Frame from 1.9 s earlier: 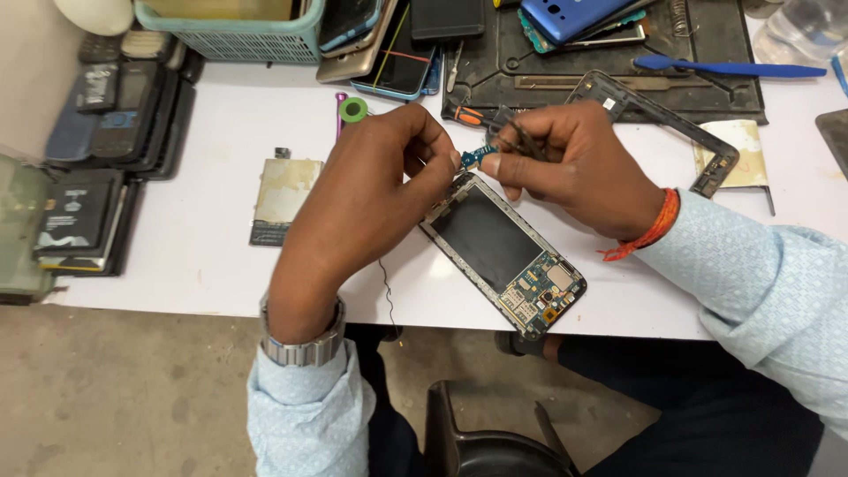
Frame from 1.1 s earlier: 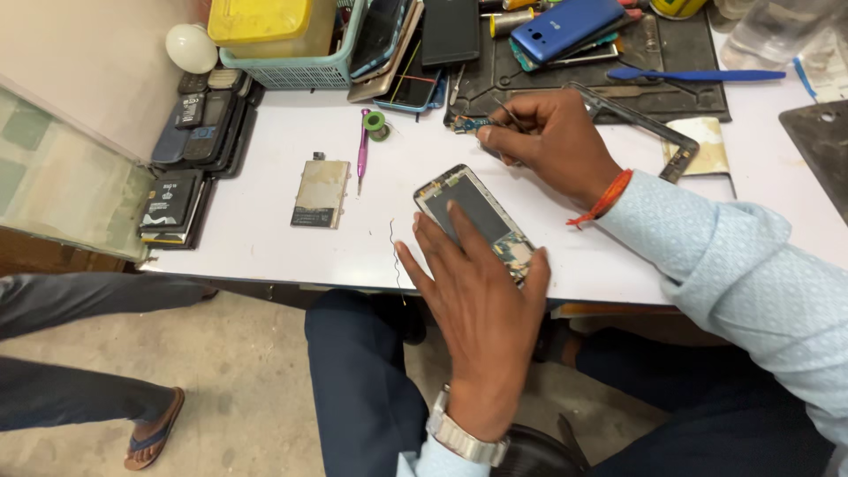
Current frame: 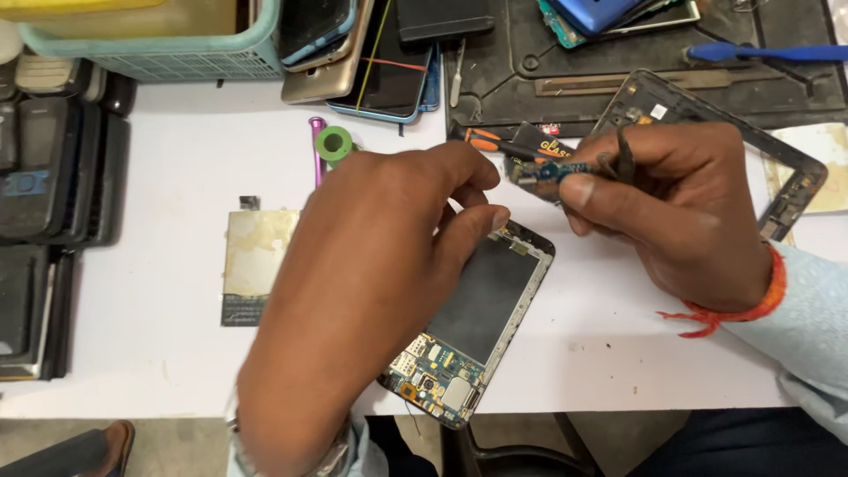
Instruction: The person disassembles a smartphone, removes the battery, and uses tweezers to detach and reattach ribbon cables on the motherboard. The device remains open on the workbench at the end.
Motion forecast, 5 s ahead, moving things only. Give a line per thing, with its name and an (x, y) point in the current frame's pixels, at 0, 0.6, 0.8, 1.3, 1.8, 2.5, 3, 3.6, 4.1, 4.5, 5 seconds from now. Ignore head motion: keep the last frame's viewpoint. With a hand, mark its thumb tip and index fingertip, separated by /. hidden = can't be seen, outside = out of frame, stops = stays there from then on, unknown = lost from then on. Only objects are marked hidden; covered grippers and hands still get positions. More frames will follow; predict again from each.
small blue circuit board: (549, 172) (544, 194) (538, 187) (538, 185) (534, 171) (537, 153) (537, 152) (530, 175) (531, 207) (536, 217) (544, 217)
curved metal tweezers: (621, 156) (613, 146) (619, 148) (627, 142) (621, 133) (618, 125) (619, 123) (616, 145) (602, 166) (601, 184) (605, 183)
left hand: (499, 206)/(489, 174) (517, 216)/(518, 177) (514, 206)/(511, 165) (510, 204)/(511, 170) (475, 198)/(469, 145) (466, 265)/(498, 231) (469, 258)/(502, 214) (433, 156)/(412, 82) (401, 147)/(365, 100) (393, 154)/(356, 129) (399, 169)/(360, 159)
right hand: (572, 186)/(566, 202) (588, 176)/(562, 194) (585, 187)/(571, 199) (588, 171)/(575, 197) (565, 165)/(565, 175) (574, 152)/(569, 163) (574, 149)/(570, 157) (570, 162)/(568, 175) (555, 182)/(557, 187) (564, 207)/(564, 200) (570, 208)/(569, 208)

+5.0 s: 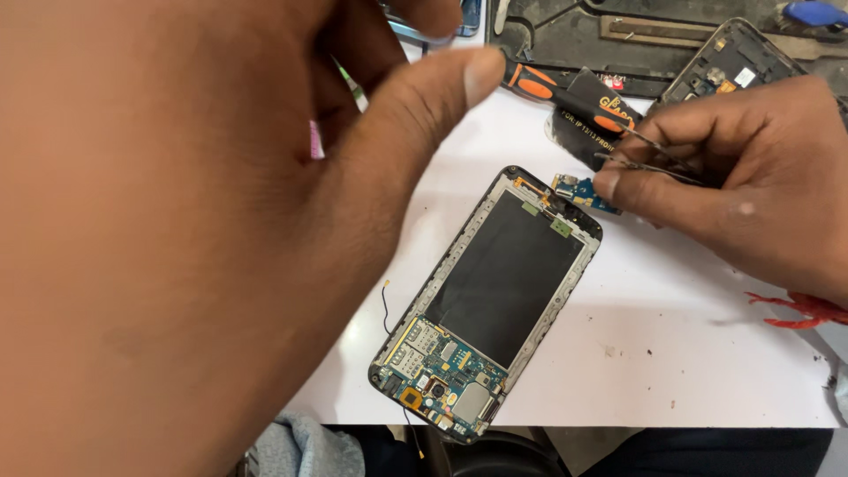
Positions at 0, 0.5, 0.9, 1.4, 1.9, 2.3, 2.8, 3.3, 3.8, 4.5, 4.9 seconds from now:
opened smartphone with exposed motherboard: (486, 303) (512, 302) (525, 307) (522, 308) (524, 307) (525, 307) (527, 308) (487, 304) stops
small blue circuit board: (584, 193) (570, 207) (572, 213) (572, 212) (572, 212) (573, 213) (573, 213) (578, 180) (588, 205) stops
curved metal tweezers: (662, 159) (648, 181) (645, 186) (648, 186) (646, 187) (647, 188) (646, 188) (652, 159) (681, 93) (672, 224) (618, 292)
left hand: (462, 87)/(399, 64) (445, 170)/(448, 141) (501, 180)/(504, 174) (506, 178)/(506, 177) (514, 177)/(505, 175) (513, 174)/(503, 175) (499, 191)/(489, 192) (490, 71)/(446, 60) (233, 173)/(178, 201) unknown
right hand: (614, 186)/(610, 186) (600, 204)/(596, 197) (600, 211)/(597, 208) (600, 210)/(600, 206) (597, 212)/(605, 210) (595, 212)/(604, 208) (595, 210)/(604, 207) (611, 178)/(610, 174) (632, 129)/(647, 172) (576, 220)/(642, 220) (530, 302)/(549, 271)

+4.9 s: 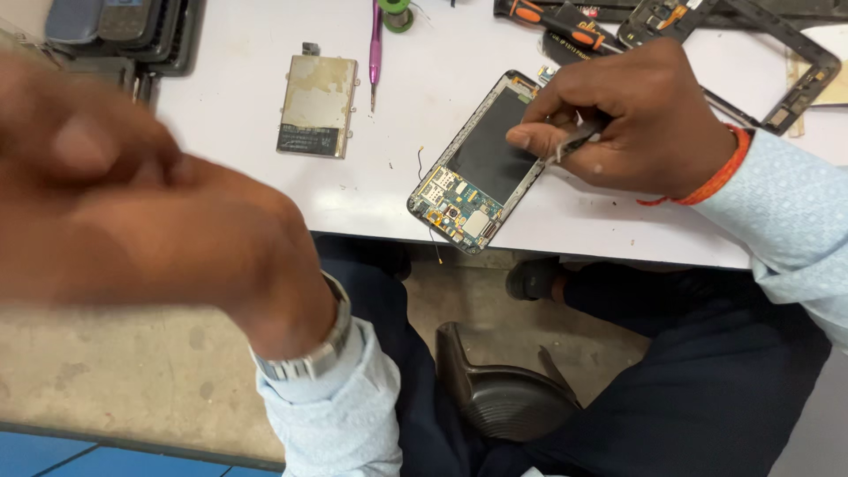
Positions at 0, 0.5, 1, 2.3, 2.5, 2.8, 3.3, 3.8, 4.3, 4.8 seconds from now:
opened smartphone with exposed motherboard: (485, 162) (491, 161) (489, 162) (468, 136) (468, 140) (471, 135) (471, 134) (480, 146) (485, 179) (485, 177)
small blue circuit board: (546, 74) (546, 74) (546, 74) (546, 74) (546, 74) (558, 64) (568, 44) (581, 20) (550, 51) (556, 64)
curved metal tweezers: (578, 138) (564, 194) (557, 88) outside outside (617, 44) (610, 51) (617, 42) (625, 31) (625, 54)
left hand: (101, 102)/(134, 149) (510, 101)/(470, 71) (518, 110)/(482, 88) (463, 51)/(432, 51) (466, 72)/(442, 59) (476, 79)/(457, 45) (474, 58)/(453, 42) (482, 67)/(471, 56) (502, 92)/(490, 68) (508, 54)/(484, 34)
right hand: (517, 149)/(531, 130) (514, 215)/(523, 195) (562, 99)/(527, 95) (623, 3)/(613, 4) (624, 12)/(631, 19) (572, 68)/(594, 60) (571, 64)/(598, 68) (599, 21)/(612, 53) (566, 54)/(567, 52) (576, 64)/(570, 68)

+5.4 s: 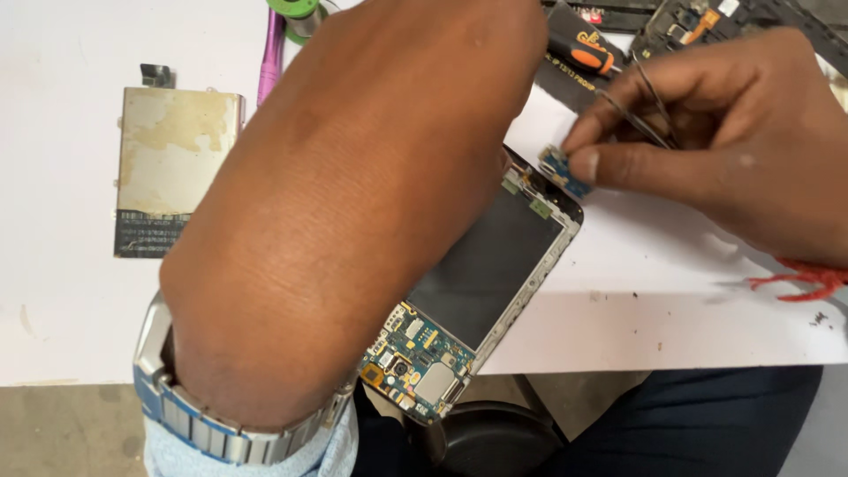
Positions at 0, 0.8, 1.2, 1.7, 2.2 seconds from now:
small blue circuit board: (564, 172) (567, 197) (569, 194) (572, 189) (662, 142)
curved metal tweezers: (645, 117) (672, 159) (679, 151) (674, 148) (704, 67)
left hand: (461, 103)/(476, 76) (460, 114)/(474, 92) (474, 125)/(471, 106) (464, 117)/(474, 97) (564, 38)/(544, 28)
right hand: (587, 157)/(579, 150) (595, 187)/(585, 176) (606, 179)/(588, 170) (599, 175)/(581, 165) (678, 122)/(653, 139)

